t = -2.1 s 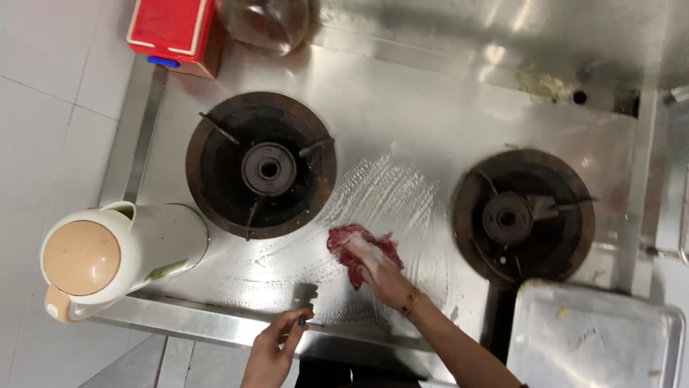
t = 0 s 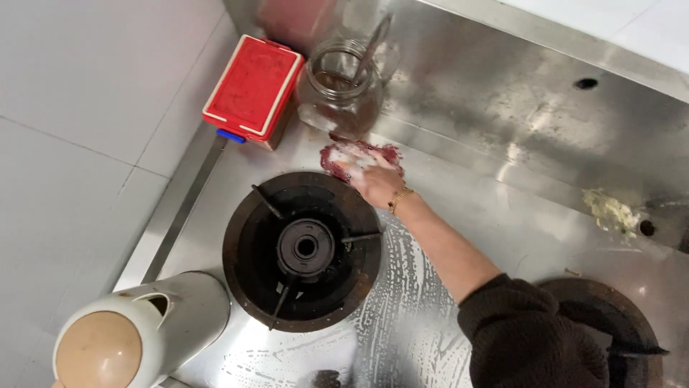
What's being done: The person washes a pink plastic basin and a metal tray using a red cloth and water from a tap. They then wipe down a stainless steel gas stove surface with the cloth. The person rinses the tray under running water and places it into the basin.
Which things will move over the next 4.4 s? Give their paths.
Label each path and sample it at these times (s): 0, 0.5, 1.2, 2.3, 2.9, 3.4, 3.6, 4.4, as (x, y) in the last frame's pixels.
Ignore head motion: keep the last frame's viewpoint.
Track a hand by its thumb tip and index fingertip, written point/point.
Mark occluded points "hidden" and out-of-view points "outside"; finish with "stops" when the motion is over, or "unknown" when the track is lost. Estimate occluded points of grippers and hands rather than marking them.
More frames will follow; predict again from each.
red cloth: (360, 161) (485, 193) (487, 234) (590, 250) (651, 336) outside outside outside
rectangular metal tray: outside outside outside outside outside outside (370, 357) (315, 256)
right hand: (352, 181)/(340, 164) (461, 195)/(474, 173) (468, 250)/(470, 217) (604, 268)/(584, 248) (664, 358)/(649, 334) outside outside outside

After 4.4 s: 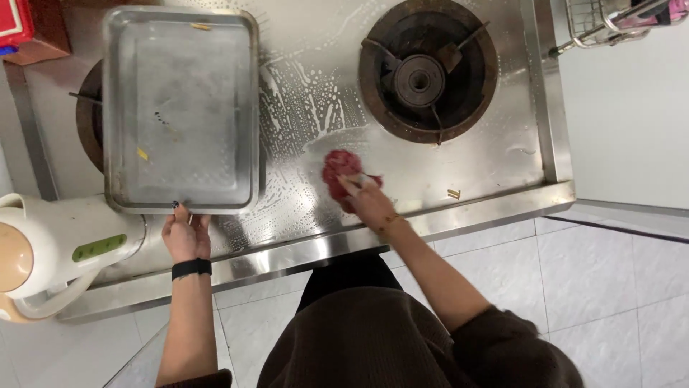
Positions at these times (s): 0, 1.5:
red cloth: (347, 178) (433, 185)
left hand: (180, 206)/(180, 208) (242, 216)/(255, 225)
right hand: (345, 199)/(336, 178) (448, 195)/(438, 191)

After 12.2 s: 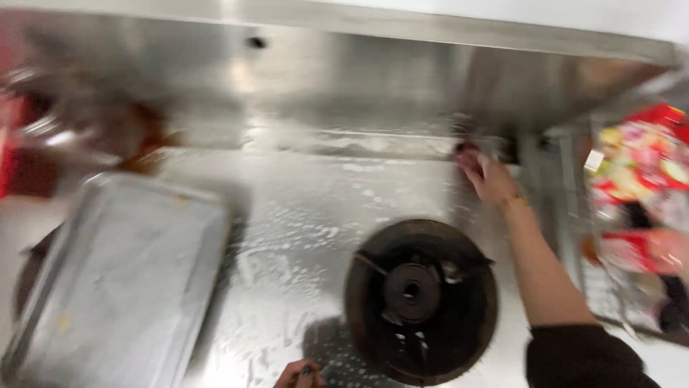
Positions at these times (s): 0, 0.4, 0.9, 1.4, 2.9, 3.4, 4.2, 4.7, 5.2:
red cloth: (469, 156) (301, 154) (220, 152) (283, 246) outside outside outside outside outside
rectangular metal tray: (121, 289) (121, 289) (121, 289) (121, 289) outside outside outside outside outside
left hand: (309, 364)/(320, 365) (288, 368)/(302, 369) outside outside outside unknown
right hand: (461, 165)/(463, 153) (298, 178)/(291, 152) (239, 169)/(210, 156) (294, 284)/(277, 265) outside outside outside outside outside

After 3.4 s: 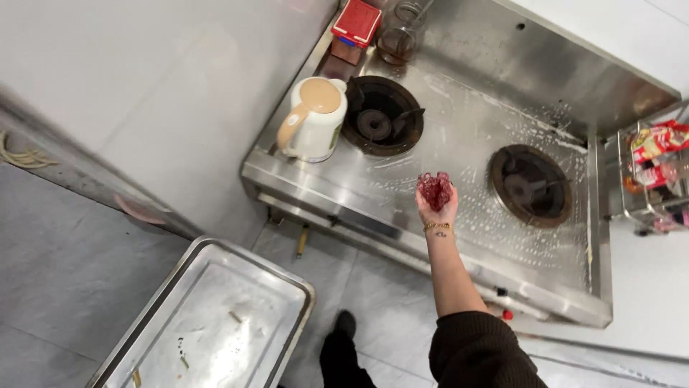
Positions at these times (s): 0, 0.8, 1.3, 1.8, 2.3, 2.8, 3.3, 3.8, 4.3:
red cloth: (435, 191) (39, 253) (25, 165) (136, 156) (235, 169) (249, 158) (249, 160) (244, 159) (243, 160)
rectangular metal tray: (214, 254) outside outside (63, 141) (168, 150) (193, 149) (196, 142) (207, 155) (201, 155)
right hand: (449, 178)/(438, 176) (35, 233)/(29, 241) (25, 155)/(20, 160) (133, 154)/(137, 158) (232, 163)/(236, 170) (250, 141)/(255, 146) (248, 149)/(251, 149) (243, 148)/(246, 151) (243, 146)/(246, 145)

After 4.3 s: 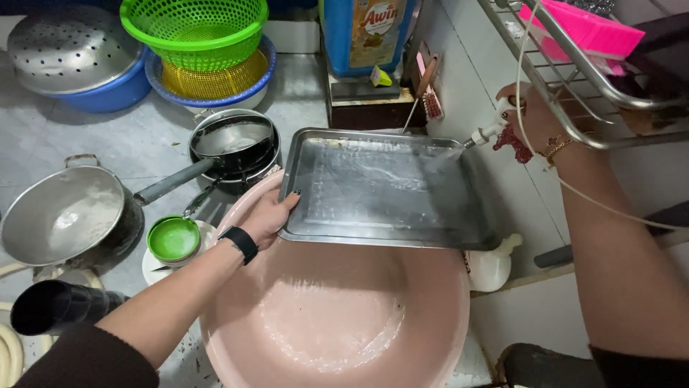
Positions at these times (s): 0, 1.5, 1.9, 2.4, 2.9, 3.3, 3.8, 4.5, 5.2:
red cloth: (514, 139) (417, 170) (313, 199) (288, 203) (228, 203) (224, 180) (321, 174) (365, 200) (334, 235)
rectangular metal tray: (385, 189) (319, 206) (319, 258) (291, 257) (314, 258) (322, 274) (253, 251) (220, 200) (269, 169)
left hand: (303, 190)/(305, 195) (241, 228)/(238, 223) (240, 310)/(237, 288) (207, 317)/(212, 302) (218, 321)/(224, 296) (222, 324)/(227, 294) (145, 320)/(142, 313) (127, 270)/(124, 282) (264, 264)/(231, 243)
right hand: (505, 104)/(500, 102) (418, 143)/(431, 140) (305, 213)/(319, 177) (297, 213)/(286, 180) (241, 212)/(210, 179) (233, 195)/(214, 164) (302, 191)/(314, 188) (356, 192)/(357, 207) (310, 224)/(323, 230)

